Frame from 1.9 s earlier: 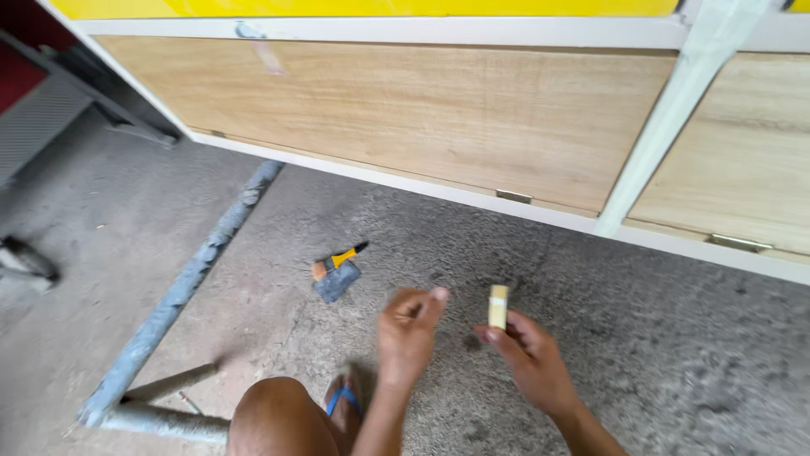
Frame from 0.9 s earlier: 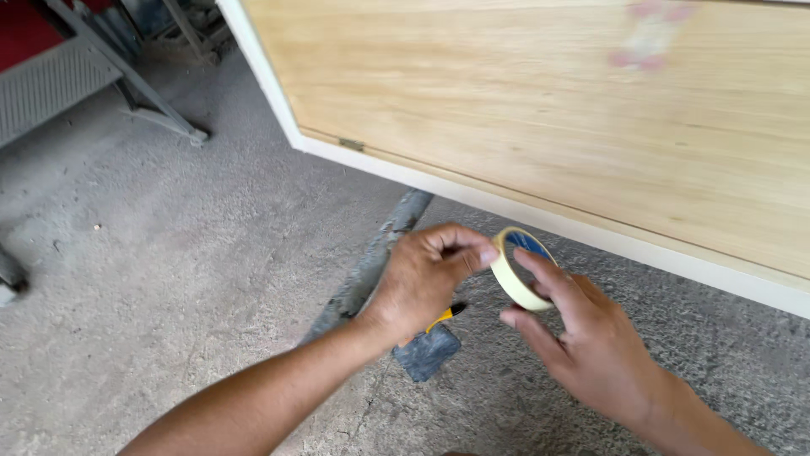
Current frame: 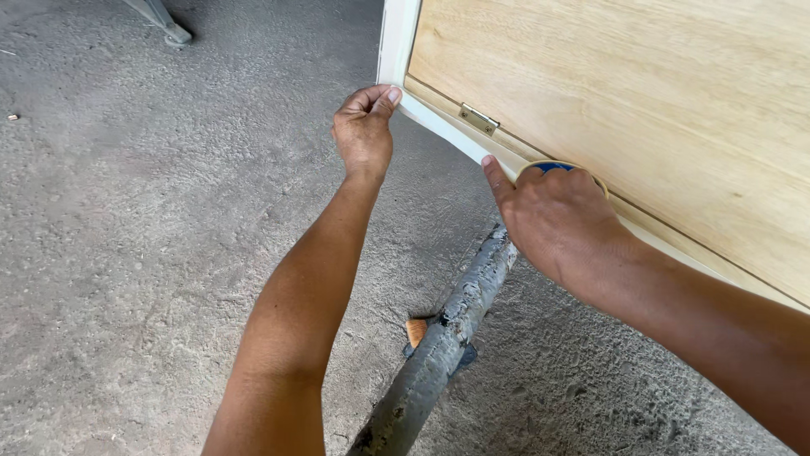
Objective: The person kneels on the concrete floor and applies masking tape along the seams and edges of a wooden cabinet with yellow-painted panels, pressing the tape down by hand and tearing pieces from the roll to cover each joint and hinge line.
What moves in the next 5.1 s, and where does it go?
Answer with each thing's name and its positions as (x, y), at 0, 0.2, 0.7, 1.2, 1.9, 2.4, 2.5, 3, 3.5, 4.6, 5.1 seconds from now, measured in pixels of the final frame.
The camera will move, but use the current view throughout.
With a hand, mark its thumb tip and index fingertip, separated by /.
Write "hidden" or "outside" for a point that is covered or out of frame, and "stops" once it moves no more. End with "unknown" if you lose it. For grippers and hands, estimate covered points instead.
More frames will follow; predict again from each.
masking tape roll with blue core: (562, 190) (554, 192) (555, 187) (543, 180) (547, 175) (544, 173) (545, 172) (548, 175) stops
left hand: (397, 94)/(395, 93) (395, 89)/(394, 88) (396, 93)/(396, 92) (381, 85)/(385, 83) (384, 83)/(385, 81) (381, 81)/(383, 79) (382, 80)/(383, 79) (383, 79)/(382, 79) (380, 78)/(366, 82) (395, 110)/(406, 90) (399, 114)/(410, 92)
right hand: (542, 208)/(494, 159) (537, 216)/(487, 160) (543, 225)/(492, 156) (527, 209)/(477, 149) (528, 199)/(479, 144) (524, 195)/(476, 142) (525, 195)/(477, 141) (525, 202)/(477, 141) (524, 220)/(478, 144) stops

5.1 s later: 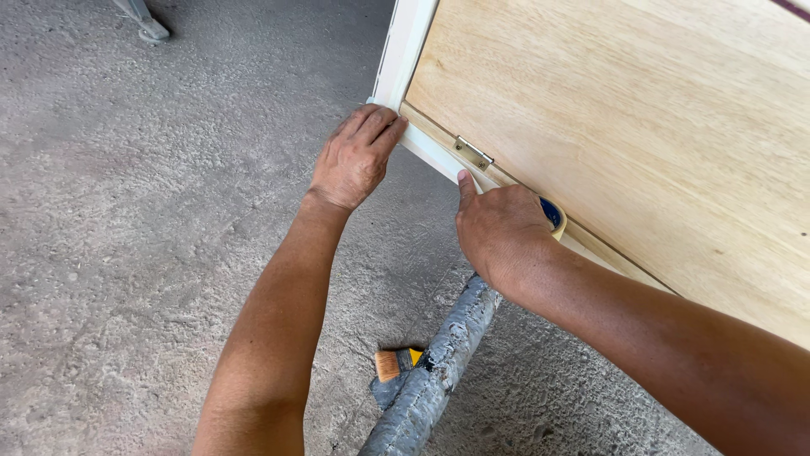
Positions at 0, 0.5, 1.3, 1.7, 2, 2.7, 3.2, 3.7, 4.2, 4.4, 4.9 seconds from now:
masking tape roll with blue core: (537, 219) (541, 219) (549, 214) (547, 216) (522, 236) (539, 238) (542, 242) (542, 241) hidden hidden hidden
left hand: (388, 140)/(401, 120) (398, 155)/(421, 134) (422, 168)/(443, 146) (430, 172)/(454, 157) (397, 169)/(426, 144) (396, 186)/(423, 157) (385, 151)/(416, 137) (394, 177)/(436, 157) (405, 176)/(436, 153) (404, 174)/(431, 150) (393, 173)/(424, 144)
right hand: (512, 258)/(468, 177) (514, 260)/(473, 177) (508, 230)/(475, 170) (481, 220)/(473, 176) (479, 254)/(464, 192) (488, 243)/(470, 186) (489, 240)/(471, 185) (489, 242)/(471, 188) (489, 235)/(474, 182) stops

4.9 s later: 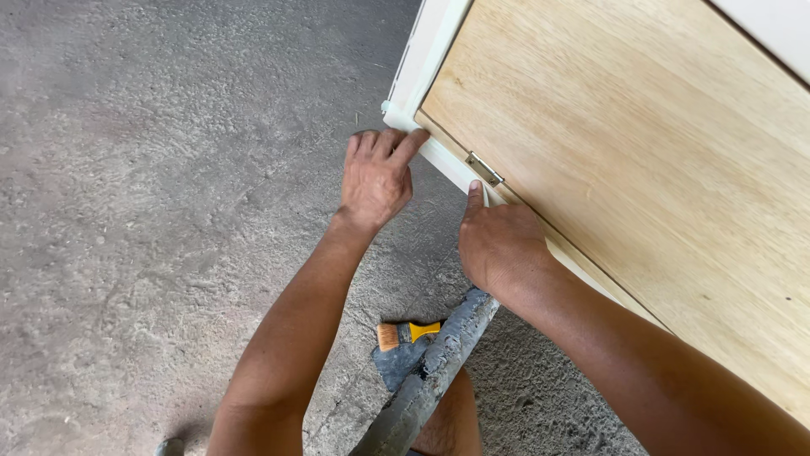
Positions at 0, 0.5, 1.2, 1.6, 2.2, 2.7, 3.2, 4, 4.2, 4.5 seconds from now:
masking tape roll with blue core: hidden hidden hidden (537, 263) (606, 308) (606, 311) (605, 311) (580, 313) (582, 318) (588, 323)
left hand: (402, 164)/(435, 138) (416, 149)/(390, 107) (453, 204)/(455, 162) (462, 215)/(471, 180) (458, 212)/(474, 189) (469, 223)/(490, 206) (467, 222)/(495, 210) (495, 221)/(473, 223) (500, 221)/(472, 220) (503, 222)/(473, 222)
right hand: (491, 239)/(479, 187) (488, 238)/(479, 183) (484, 241)/(480, 185) (521, 290)/(507, 241) (576, 323)/(535, 247) (575, 324)/(538, 244) (566, 321)/(539, 241) (547, 325)/(524, 241) (544, 322)/(525, 241) (564, 339)/(526, 247)

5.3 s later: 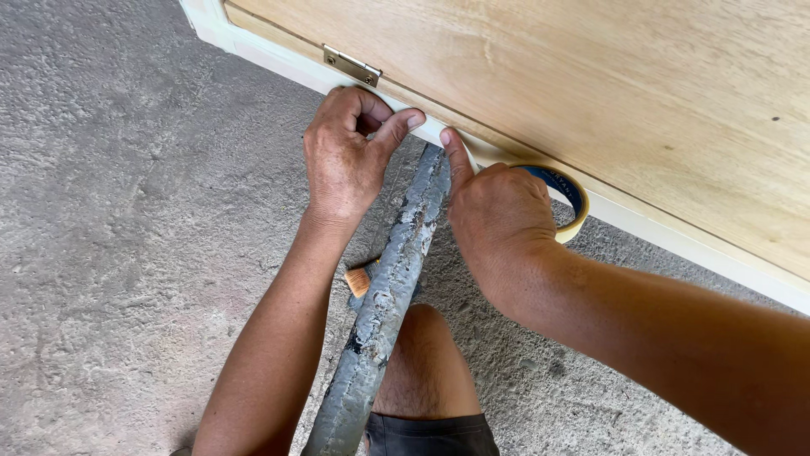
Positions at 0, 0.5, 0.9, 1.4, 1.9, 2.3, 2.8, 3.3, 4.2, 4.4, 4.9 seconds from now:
masking tape roll with blue core: (545, 204) (541, 201) (531, 199) (526, 201) (517, 174) (533, 179) (555, 185) (580, 193) (625, 201) stops
left hand: (420, 117)/(384, 127) (402, 113)/(376, 134) (384, 100)/(366, 144) (334, 126)/(318, 79) (302, 106)/(253, 26) (455, 268)/(454, 229) (432, 86)/(429, 86) (422, 101)/(422, 105) (472, 164)/(446, 104) (467, 164)/(449, 104) (457, 175)/(463, 111)
right hand: (523, 235)/(458, 135) (519, 233)/(457, 135) (505, 222)/(447, 133) (496, 216)/(439, 135) (465, 189)/(433, 111) (469, 176)/(438, 103) (492, 174)/(455, 96) (568, 219)/(514, 165) (584, 223)/(523, 147) (590, 225)/(523, 149) (583, 226)/(524, 147)

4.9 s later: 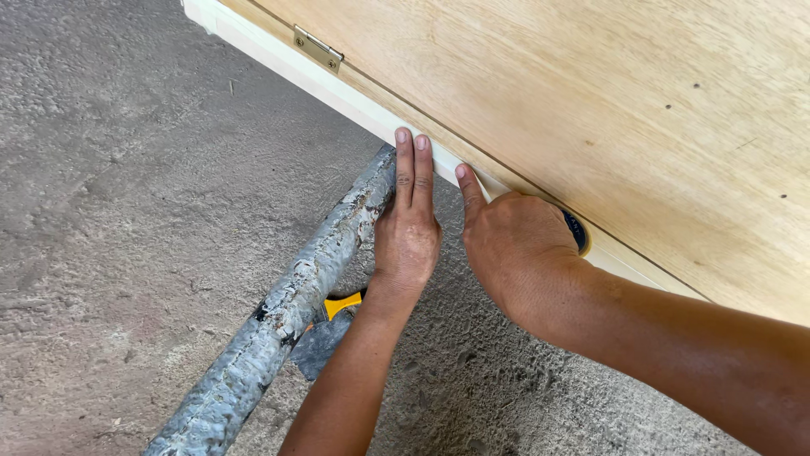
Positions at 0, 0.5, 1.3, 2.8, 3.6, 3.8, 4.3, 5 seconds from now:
masking tape roll with blue core: (561, 232) (564, 232) (561, 226) (517, 249) (529, 246) (522, 247) (518, 245) (520, 239)
left hand: (411, 206)/(418, 138) (414, 213)/(444, 150) (458, 180)/(427, 136) (383, 173)/(409, 147) (204, 45)/(260, 41) (185, 39)/(211, 24) (213, 59)/(251, 43) (411, 184)/(408, 151)
right hand: (522, 251)/(469, 172) (528, 256)/(470, 172) (509, 243)/(469, 168) (488, 279)/(444, 181) (489, 247)/(448, 180) (488, 246)/(448, 176) (481, 251)/(446, 172) (465, 234)/(450, 162)

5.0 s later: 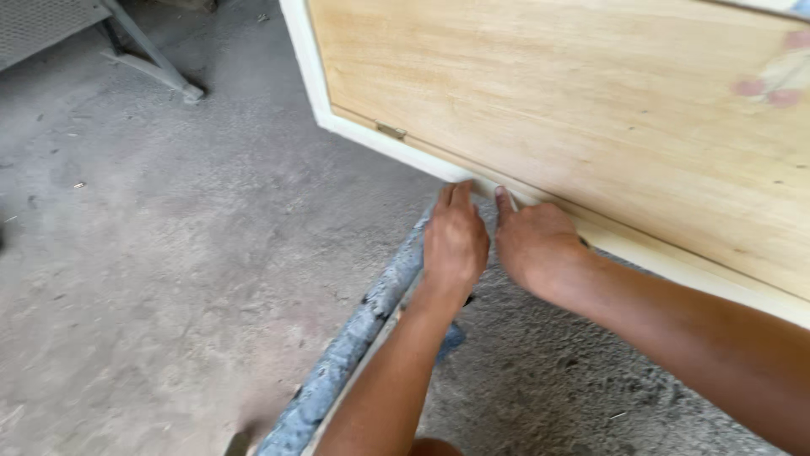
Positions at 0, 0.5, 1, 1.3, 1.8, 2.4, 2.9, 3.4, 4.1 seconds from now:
masking tape roll with blue core: (576, 243) (564, 239) (689, 272) (679, 274) (679, 277) (676, 276) (654, 277) (654, 286) (665, 283)
left hand: (472, 209)/(468, 184) (486, 219)/(502, 184) (479, 227)/(510, 187) (484, 224)/(517, 193) (499, 232)/(532, 204) (522, 235)/(548, 204) (524, 232)/(520, 195) (519, 232)/(533, 202) (527, 238)/(537, 204)
right hand: (523, 243)/(504, 187) (582, 254)/(537, 217) (668, 285)/(598, 236) (661, 289)/(591, 237) (656, 292)/(591, 232) (649, 294)/(589, 227) (617, 298)/(578, 217) (623, 309)/(574, 229) (620, 306)/(581, 221)

